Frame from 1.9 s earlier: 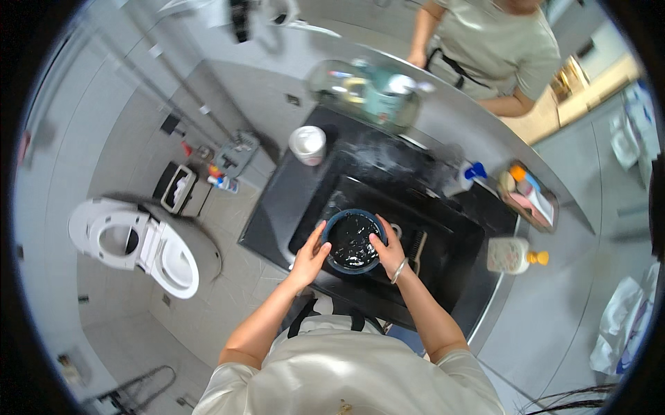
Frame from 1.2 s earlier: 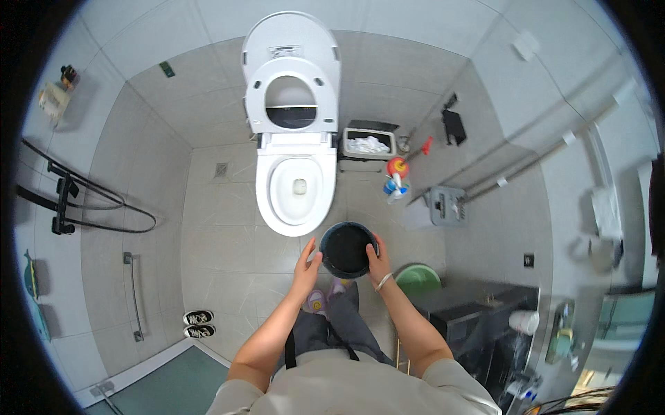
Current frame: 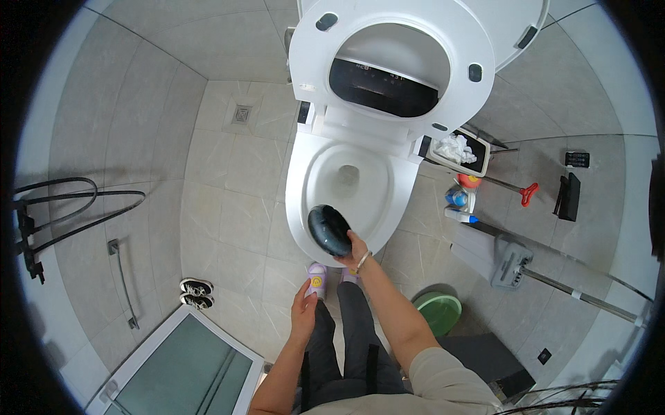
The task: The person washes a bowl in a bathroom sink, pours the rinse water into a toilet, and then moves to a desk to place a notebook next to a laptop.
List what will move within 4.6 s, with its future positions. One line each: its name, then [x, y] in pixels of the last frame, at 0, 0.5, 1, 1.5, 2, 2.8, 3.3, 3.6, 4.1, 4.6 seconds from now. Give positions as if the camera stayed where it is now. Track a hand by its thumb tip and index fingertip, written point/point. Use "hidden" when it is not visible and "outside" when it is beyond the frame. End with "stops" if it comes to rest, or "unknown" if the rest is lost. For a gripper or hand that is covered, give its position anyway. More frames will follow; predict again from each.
dark blue bowl: [330, 230] [357, 285] [460, 414] outside outside outside outside outside outside outside
left hand: [315, 295]/[310, 281] [322, 308]/[313, 279] outside outside outside outside outside outside outside outside
right hand: [346, 232]/[337, 233] [382, 292]/[398, 272] outside outside outside outside outside outside outside outside

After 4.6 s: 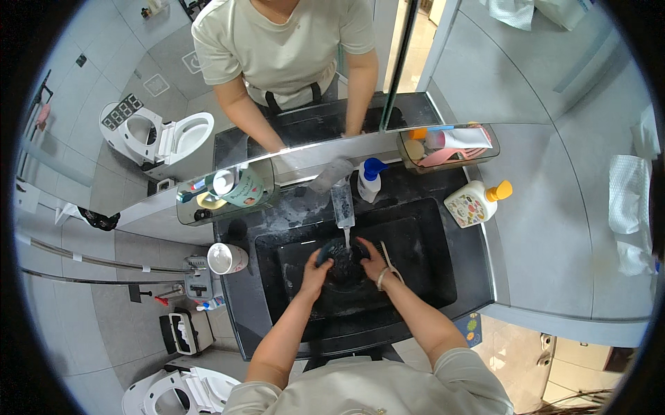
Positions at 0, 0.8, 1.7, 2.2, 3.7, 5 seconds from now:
dark blue bowl: [344, 260] [347, 250] [350, 262] [336, 290] [219, 411] outside
left hand: [333, 258]/[325, 247] [313, 252]/[314, 245] [324, 213]/[323, 183] [309, 298]/[291, 282] outside outside
right hand: [363, 259]/[359, 238] [364, 243]/[360, 227] [362, 250]/[365, 239] [351, 274]/[347, 258] [225, 404]/[230, 410] outside/[192, 410]

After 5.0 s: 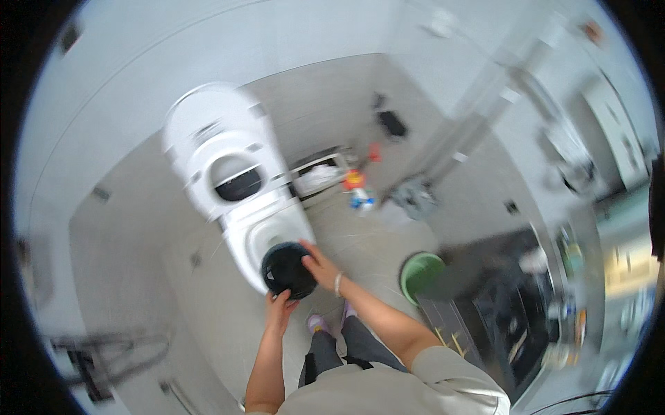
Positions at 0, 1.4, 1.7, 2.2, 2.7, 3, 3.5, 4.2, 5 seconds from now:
dark blue bowl: [289, 271] [517, 277] [518, 277] [524, 323] outside outside outside hidden hidden
white lidded jar: [533, 261] [554, 278] [554, 281] [553, 278] [553, 278] [553, 278] hidden hidden hidden
left hand: [286, 291]/[281, 283] [512, 280]/[510, 275] [513, 278]/[511, 274] [523, 318]/[520, 316] [504, 404]/[503, 401] outside outside unknown
right hand: [304, 259]/[304, 241] [545, 272]/[554, 280] [544, 279]/[552, 288] [524, 342]/[522, 339] outside outside outside unknown

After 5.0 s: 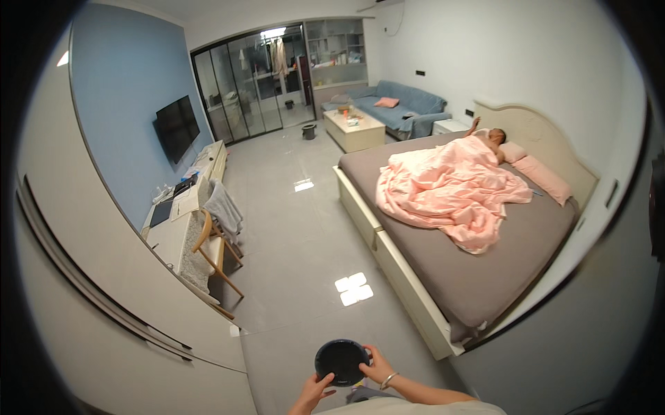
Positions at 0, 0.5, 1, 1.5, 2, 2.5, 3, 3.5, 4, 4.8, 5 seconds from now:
dark blue bowl: [342, 362] [283, 249] [285, 182] [285, 147] [303, 130] [313, 116] [332, 118] [350, 125] [353, 133] hidden hidden
left hand: [330, 374]/[328, 373] [272, 253]/[272, 258] [276, 183]/[274, 187] [278, 150]/[277, 151] [297, 129]/[296, 131] [308, 115]/[308, 117] [324, 109]/[325, 111] [334, 113]/[335, 115] [335, 115]/[336, 117] [333, 109]/[334, 111] [325, 106]/[326, 107]
right hand: [358, 360]/[362, 341] [296, 249]/[299, 237] [293, 183]/[298, 176] [291, 148]/[295, 145] [306, 130]/[311, 129] [317, 117]/[321, 116] [333, 118]/[337, 119] [350, 125]/[355, 126] [353, 133]/[358, 133] [344, 125]/[344, 127] [331, 112]/[332, 113]

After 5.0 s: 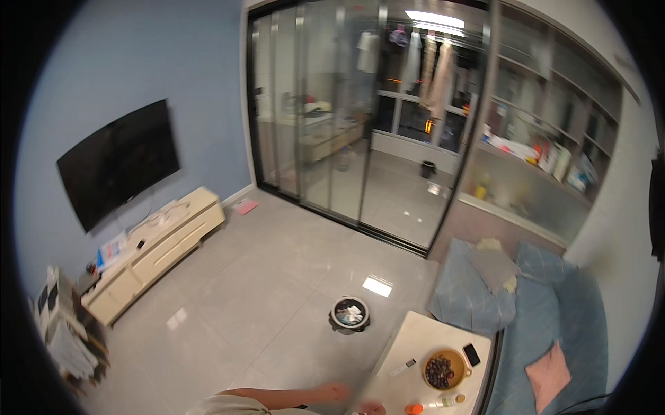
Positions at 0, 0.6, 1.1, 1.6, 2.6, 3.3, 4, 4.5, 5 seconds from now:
left hand: [347, 395]/[352, 396] [222, 369]/[227, 366] [201, 365]/[204, 358] [197, 359]/[198, 352] [111, 350]/[112, 348] [71, 352]/[72, 351] unknown
right hand: [363, 404]/[364, 404] [240, 369]/[242, 370] [208, 360]/[206, 359] [207, 354]/[204, 354] [118, 349]/[118, 349] [73, 337]/[72, 337] unknown

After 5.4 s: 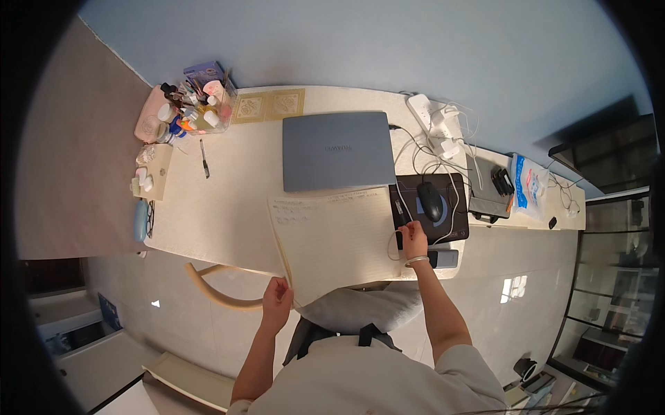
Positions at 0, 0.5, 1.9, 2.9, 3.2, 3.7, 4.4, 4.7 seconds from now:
beige notebook: [335, 243] [339, 241] [331, 241] [331, 245] [349, 242] [340, 247] [344, 160] [340, 157]
black pen: [401, 212] [414, 208] [379, 227] [385, 225] [391, 225] [377, 223] [386, 152] [380, 150]
white charging cable: [453, 213] [455, 216] [441, 227] stops
left hand: [291, 289]/[287, 288] [280, 278]/[282, 281] [274, 282]/[273, 275] [294, 292]/[296, 278] [318, 283]/[311, 278] [312, 269]/[313, 258] [305, 166]/[290, 147] [314, 195]/[303, 171]
right hand: [404, 227]/[408, 227] [419, 223]/[421, 223] [380, 241]/[384, 238] [383, 240]/[384, 240] [387, 238]/[389, 239] [376, 240]/[380, 236] [386, 171]/[393, 170] [384, 168]/[389, 166]

